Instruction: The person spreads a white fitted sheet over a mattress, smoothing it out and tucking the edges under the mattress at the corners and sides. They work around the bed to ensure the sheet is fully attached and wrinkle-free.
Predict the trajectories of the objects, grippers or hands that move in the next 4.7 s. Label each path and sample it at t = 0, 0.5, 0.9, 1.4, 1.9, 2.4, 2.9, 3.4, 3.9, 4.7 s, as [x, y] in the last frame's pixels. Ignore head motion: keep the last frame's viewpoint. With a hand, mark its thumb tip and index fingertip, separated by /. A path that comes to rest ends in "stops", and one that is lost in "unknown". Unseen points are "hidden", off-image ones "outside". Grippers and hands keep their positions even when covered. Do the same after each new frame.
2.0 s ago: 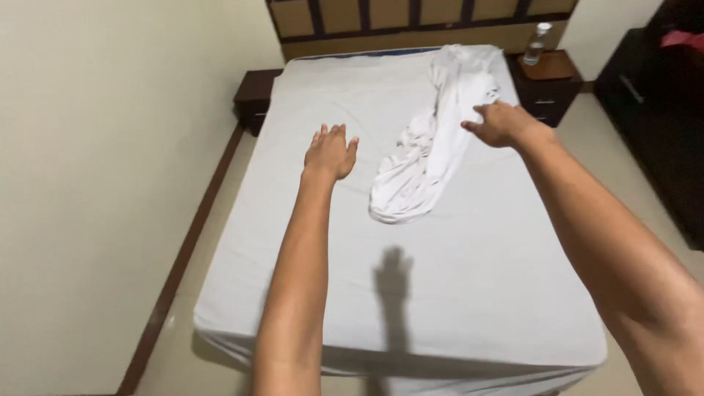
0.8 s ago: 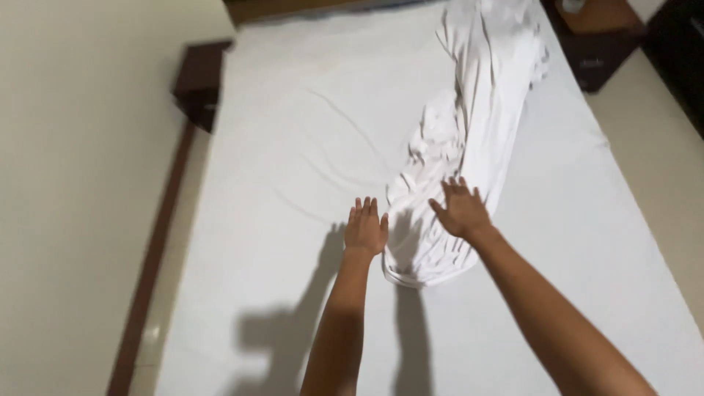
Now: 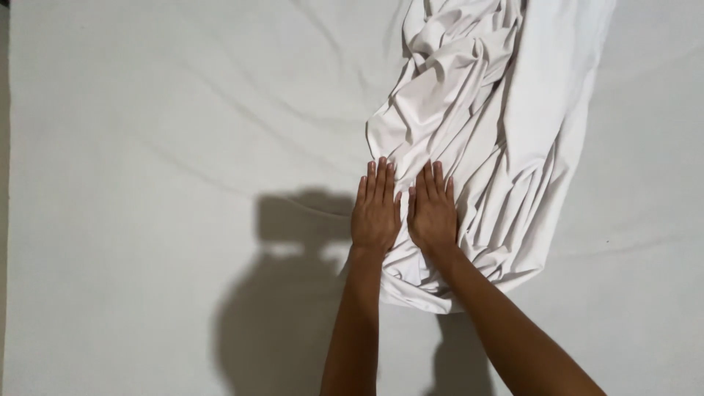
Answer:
white bed sheet: [489, 110] [475, 65] [435, 6] [422, 43] [450, 97] [464, 101] [581, 81] [526, 93] [487, 81] [544, 116]
left hand: [400, 195]/[389, 164] [404, 199]/[393, 169] [396, 219]/[384, 193] [365, 219]/[351, 188] [358, 136]/[335, 104] [357, 123]/[351, 94] [327, 146]/[320, 121] [309, 139]/[293, 116] [322, 95]/[311, 67] [310, 108]/[298, 84]
right hand: [411, 191]/[423, 169] [414, 196]/[419, 170] [414, 216]/[413, 191] [398, 195]/[408, 165] [378, 132]/[406, 105] [383, 116]/[404, 95] [352, 127]/[356, 103] [334, 140]/[345, 108] [332, 78]/[351, 52] [324, 92]/[324, 69]

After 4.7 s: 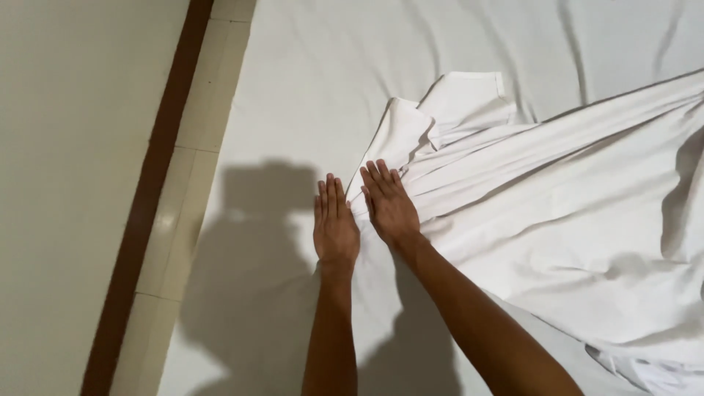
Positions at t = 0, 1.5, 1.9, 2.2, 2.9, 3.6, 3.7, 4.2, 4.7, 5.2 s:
white bed sheet: [583, 209] [498, 254] [513, 247] [588, 362] hidden outside outside outside outside outside
left hand: [348, 203]/[336, 180] [329, 230]/[319, 211] [330, 213]/[323, 204] [331, 293]/[316, 272] outside [269, 376]/[248, 348] [299, 365]/[279, 336] [447, 320]/[423, 292] [558, 167]/[515, 137] [637, 141]/[591, 105]
right hand: [363, 191]/[363, 168] [335, 260]/[358, 212] [354, 249]/[355, 226] [379, 324]/[378, 295] outside outside/[353, 363] [371, 392]/[384, 351] [513, 328]/[526, 293] [553, 171]/[575, 130] [618, 194]/[639, 145]

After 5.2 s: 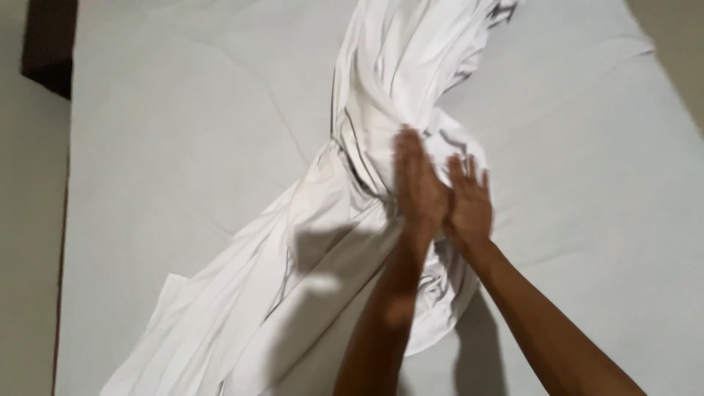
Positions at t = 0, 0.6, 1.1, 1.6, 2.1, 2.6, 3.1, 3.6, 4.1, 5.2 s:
white bed sheet: [368, 204] [474, 218] [431, 208] [376, 126] [371, 149] [452, 295] [500, 349] [543, 384] [513, 280] outside
left hand: [436, 158]/[402, 135] [680, 232]/[673, 202] [602, 230]/[602, 195] [356, 148]/[341, 122] [383, 166]/[380, 138] [543, 297]/[546, 265] [587, 345]/[588, 310] [507, 258]/[507, 219] [418, 193]/[399, 174] [409, 250]/[416, 216]
right hand: [440, 198]/[446, 161] outside [647, 230]/[672, 209] [381, 145]/[407, 127] [402, 155]/[413, 137] [572, 280]/[592, 258] [611, 341]/[626, 317] [606, 288]/[637, 260] [444, 187]/[467, 158] [461, 226]/[460, 201]

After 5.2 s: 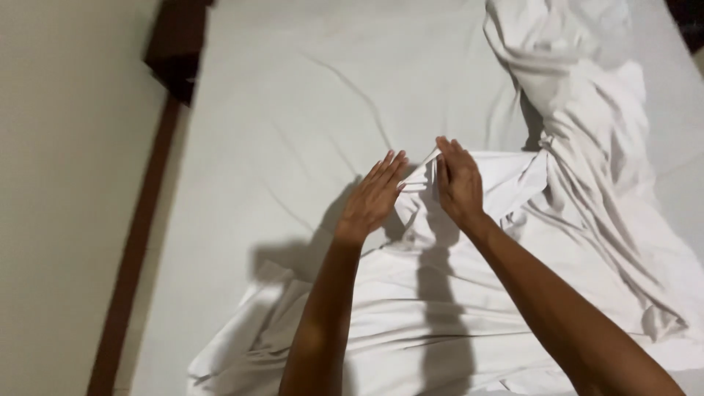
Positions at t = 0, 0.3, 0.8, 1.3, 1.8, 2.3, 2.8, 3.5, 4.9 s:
white bed sheet: [517, 231] [464, 222] [292, 250] [174, 218] [67, 168] outside [16, 162] outside [68, 37]
left hand: [405, 187]/[408, 160] [288, 189]/[280, 155] [3, 165]/outside outside outside outside outside outside outside
right hand: [441, 158]/[438, 143] [328, 147]/[320, 125] [14, 129]/[5, 99] outside outside outside outside outside outside

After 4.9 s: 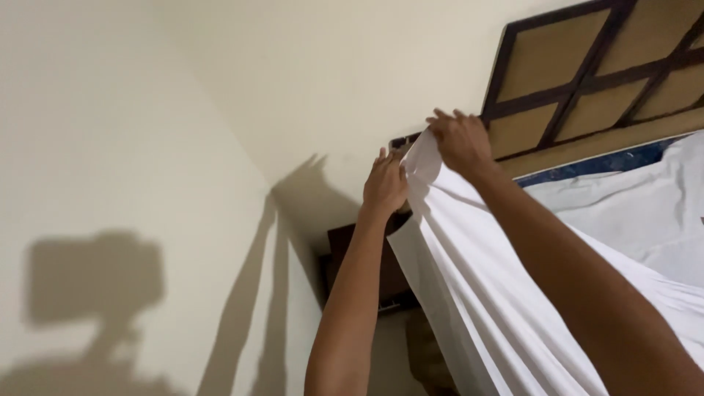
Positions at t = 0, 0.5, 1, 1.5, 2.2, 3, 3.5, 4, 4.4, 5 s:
white bed sheet: [517, 297] [504, 265] [534, 300] [554, 339] [537, 286] [513, 254] [509, 266] [503, 258] [510, 254] [625, 249]
left hand: [402, 169]/[399, 154] [398, 171]/[394, 162] [386, 222]/[375, 207] [487, 263]/[485, 245] [465, 212]/[473, 197] [474, 201]/[468, 186] [431, 231]/[428, 215] [424, 206]/[424, 193] [419, 214]/[418, 197] [402, 225]/[390, 209]
right hand: [435, 130]/[429, 123] [425, 143]/[423, 142] [433, 217]/[435, 205] [531, 275]/[538, 265] [519, 187]/[519, 179] [503, 182]/[511, 167] [464, 220]/[464, 204] [477, 201]/[476, 188] [474, 203]/[479, 185] [480, 185]/[484, 174]

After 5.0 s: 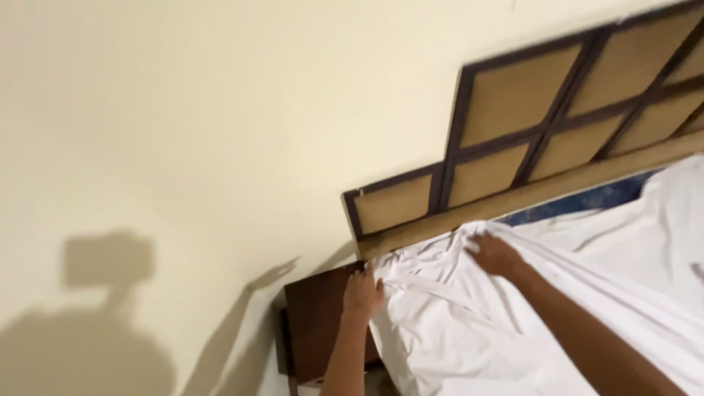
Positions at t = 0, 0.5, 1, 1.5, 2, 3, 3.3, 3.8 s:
left hand: [379, 283]/[366, 263] [335, 250]/[315, 228] [320, 301]/[297, 270] outside outside outside unknown
right hand: [463, 237]/[467, 223] [403, 214]/[408, 192] [400, 272]/[410, 230] [514, 378]/[506, 319] outside outside unknown

